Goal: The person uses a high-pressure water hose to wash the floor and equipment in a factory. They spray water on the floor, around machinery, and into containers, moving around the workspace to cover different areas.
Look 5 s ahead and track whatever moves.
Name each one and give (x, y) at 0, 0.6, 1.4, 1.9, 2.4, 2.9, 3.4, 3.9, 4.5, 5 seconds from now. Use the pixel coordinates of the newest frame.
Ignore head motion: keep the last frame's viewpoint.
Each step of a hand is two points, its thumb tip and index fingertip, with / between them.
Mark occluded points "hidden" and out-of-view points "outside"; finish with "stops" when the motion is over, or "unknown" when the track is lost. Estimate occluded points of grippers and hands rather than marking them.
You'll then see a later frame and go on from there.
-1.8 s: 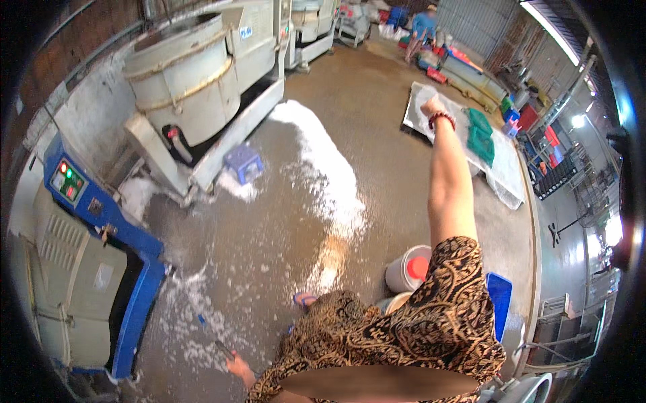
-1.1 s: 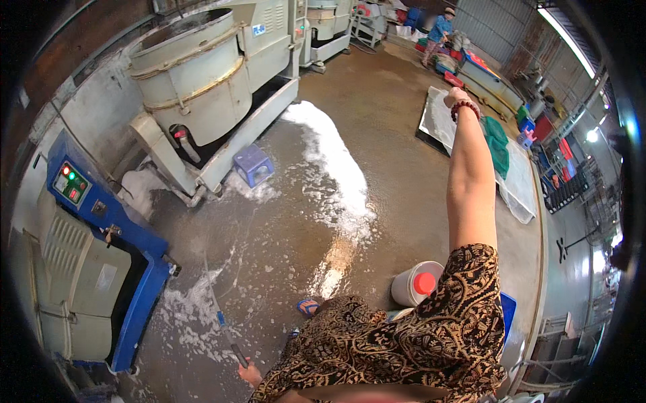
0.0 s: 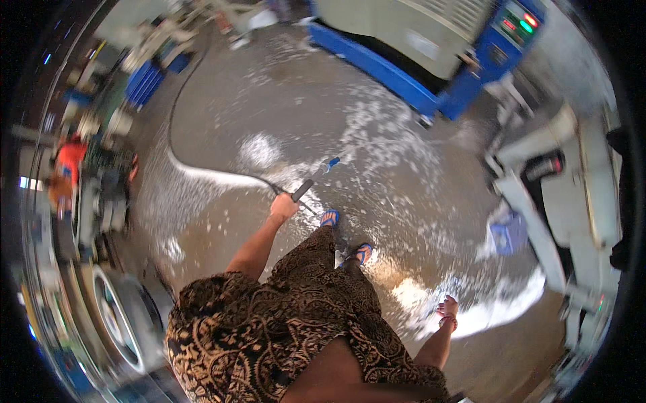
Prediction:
dark grey water hose with blue valve nozzle: (302, 189) (214, 116) (193, 73) (172, 66) (154, 48) (148, 37) (156, 35) (165, 23) (173, 16) (178, 11)
left hand: (295, 203)/(293, 200) (223, 123)/(222, 122) (195, 73)/(192, 81) (172, 68)/(173, 73) (154, 48)/(154, 53) (148, 37)/(148, 40) (154, 37)/(154, 39) (164, 25)/(164, 24) (172, 19)/(172, 18) (177, 14)/(177, 12)
right hand: (445, 297)/(442, 297) (414, 194)/(413, 197) (387, 71)/(387, 73) (295, 35)/(295, 37) (288, 44)/(288, 47) (238, 26)/(238, 28) (233, 37)/(235, 43) (220, 33)/(222, 38) (206, 44)/(207, 48) (202, 38)/(204, 41)

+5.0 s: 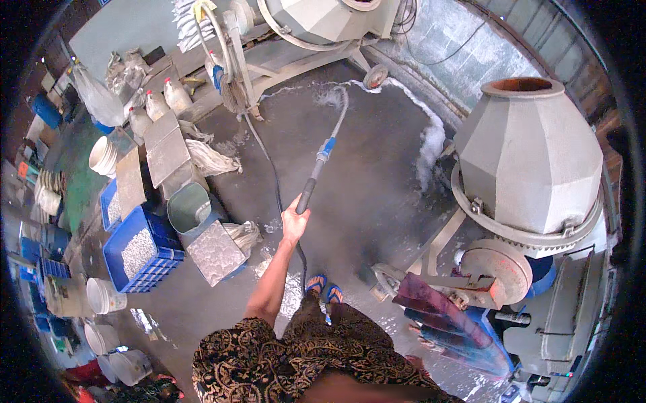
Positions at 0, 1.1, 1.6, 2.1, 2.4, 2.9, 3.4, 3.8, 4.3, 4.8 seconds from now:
dark grey water hose with blue valve nozzle: (307, 193) (356, 219) (340, 253) (356, 327) (388, 348) (446, 359) (452, 372) (449, 375) (433, 383) (369, 394)
left hand: (305, 211)/(301, 195) (351, 234)/(354, 217) (334, 266)/(330, 262) (347, 335)/(343, 329) (381, 356)/(377, 350) (439, 372)/(438, 371) (444, 384)/(444, 383) (444, 388)/(444, 386) (428, 398)/(428, 397) (382, 402)/(383, 397)
right hand: (408, 351)/(404, 351) (370, 394)/(367, 391) (389, 395)/(389, 390) outside outside outside outside outside outside/(429, 402) outside/(389, 401)

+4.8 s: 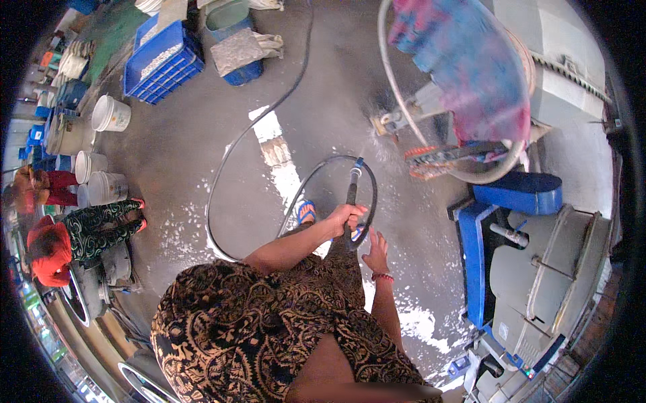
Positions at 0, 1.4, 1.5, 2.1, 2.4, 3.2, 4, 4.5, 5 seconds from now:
dark grey water hose with blue valve nozzle: (351, 194) outside outside outside outside outside outside stops
left hand: (363, 214)/(365, 210) outside outside outside outside outside outside outside outside
right hand: (365, 252)/(369, 235) (337, 9)/(344, 16) outside/(355, 6) outside outside outside outside stops

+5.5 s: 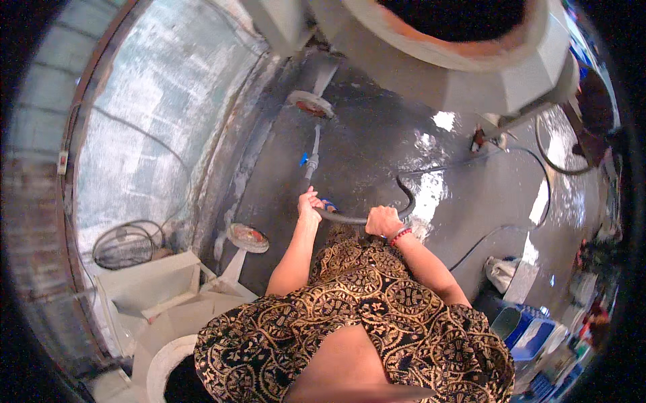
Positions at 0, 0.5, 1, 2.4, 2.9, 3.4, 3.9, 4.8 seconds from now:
dark grey water hose with blue valve nozzle: (307, 184) (388, 151) (470, 164) (592, 198) (598, 205) (603, 218) (612, 188) (620, 179)
left hand: (314, 190)/(311, 185) (403, 161)/(393, 153) (469, 180)/(468, 171) (522, 204)/(521, 195) (539, 189)/(535, 186) (570, 192)/(566, 190) (587, 167)/(583, 164) (604, 132)/(601, 130)
right hand: (371, 221)/(376, 221) (402, 219)/(405, 218) (426, 227)/(432, 211) (594, 199)/(592, 200) (595, 206)/(594, 208) (598, 220)/(597, 222) (608, 192)/(607, 194) (615, 185)/(614, 186)

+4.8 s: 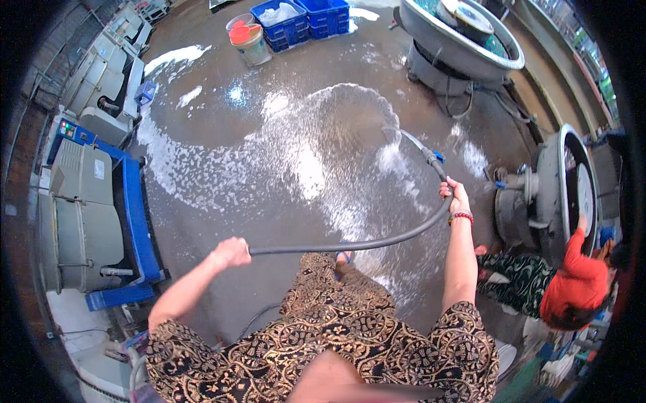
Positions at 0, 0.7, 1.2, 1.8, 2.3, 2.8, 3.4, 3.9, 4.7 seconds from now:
dark grey water hose with blue valve nozzle: (442, 175) (450, 86) (428, 43) (410, 11) outside outside outside outside outside
left hand: (243, 256)/(240, 255) (299, 155)/(297, 153) (335, 132)/(330, 131) (339, 87)/(338, 88) (358, 57)/(351, 59) (368, 38)/(363, 39) outside (381, 3)/(379, 1) (384, 5)/(381, 6)
right hand: (448, 176)/(447, 180) (457, 92)/(456, 96) (431, 40)/(432, 43) (411, 7)/(412, 9) outside outside outside outside outside

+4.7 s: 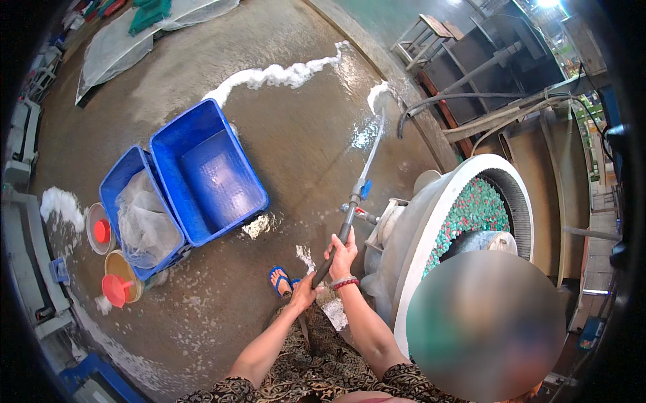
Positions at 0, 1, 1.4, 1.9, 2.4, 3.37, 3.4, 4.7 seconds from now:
dark grey water hose with blue valve nozzle: (347, 224) (296, 224) (256, 193) (254, 179) (218, 188) (187, 189) (187, 188) (144, 231)
left hand: (324, 289)/(318, 278) (322, 282)/(304, 260) (283, 234)/(268, 226) (272, 198)/(262, 193) (238, 199)/(228, 196) (212, 211)/(204, 205) (210, 210)/(202, 205) (171, 243)/(161, 239)
right hand: (333, 237)/(348, 223) (292, 237)/(292, 228) (254, 196)/(254, 195) (339, 155)/(338, 161) (355, 174)/(354, 178) (354, 158)/(349, 161) (353, 158)/(348, 161) (351, 152)/(349, 154)

